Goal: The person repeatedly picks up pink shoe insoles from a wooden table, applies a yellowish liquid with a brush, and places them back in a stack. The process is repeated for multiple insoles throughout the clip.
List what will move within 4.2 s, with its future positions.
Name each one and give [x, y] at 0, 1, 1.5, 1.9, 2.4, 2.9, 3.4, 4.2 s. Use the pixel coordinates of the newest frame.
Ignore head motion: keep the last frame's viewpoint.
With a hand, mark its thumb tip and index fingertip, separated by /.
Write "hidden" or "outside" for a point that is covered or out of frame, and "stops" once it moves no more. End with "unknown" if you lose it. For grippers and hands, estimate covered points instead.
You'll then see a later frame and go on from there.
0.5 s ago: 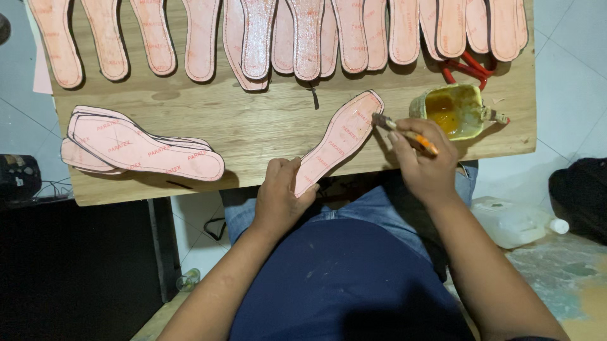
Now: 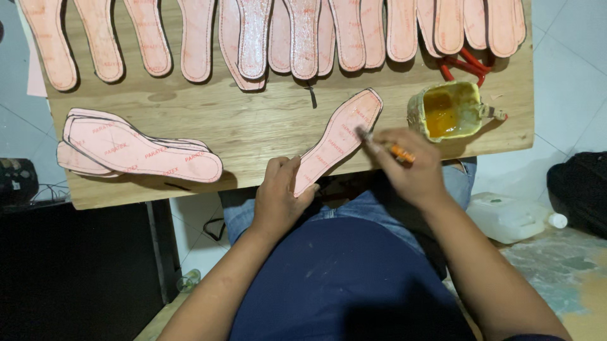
pink shoe insole: [339, 138] [345, 140] [341, 141] [338, 140] [342, 136] [342, 137] [347, 131] [348, 129]
orange-handled glue brush: [387, 146] [455, 136] [390, 94] [368, 117] [350, 149] [442, 110] [495, 115] [386, 151]
left hand: [316, 190]/[297, 157] [294, 184]/[297, 164] [293, 185]/[298, 165] [291, 186]/[296, 165] [292, 185]/[297, 163] [292, 182]/[297, 163] [297, 177]/[303, 158] [296, 172]/[305, 159]
right hand: [374, 151]/[376, 141] [457, 133]/[463, 121] [384, 94]/[395, 89] [362, 123]/[367, 113] [342, 156]/[345, 144] [426, 116]/[437, 104] [476, 119]/[487, 111] [382, 152]/[385, 145]

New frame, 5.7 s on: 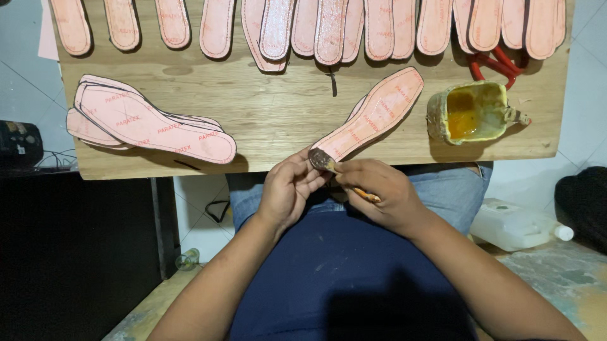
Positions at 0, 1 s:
orange-handled glue brush: [344, 176] [360, 175]
right hand: [349, 193]/[343, 179] [370, 191]/[363, 181]

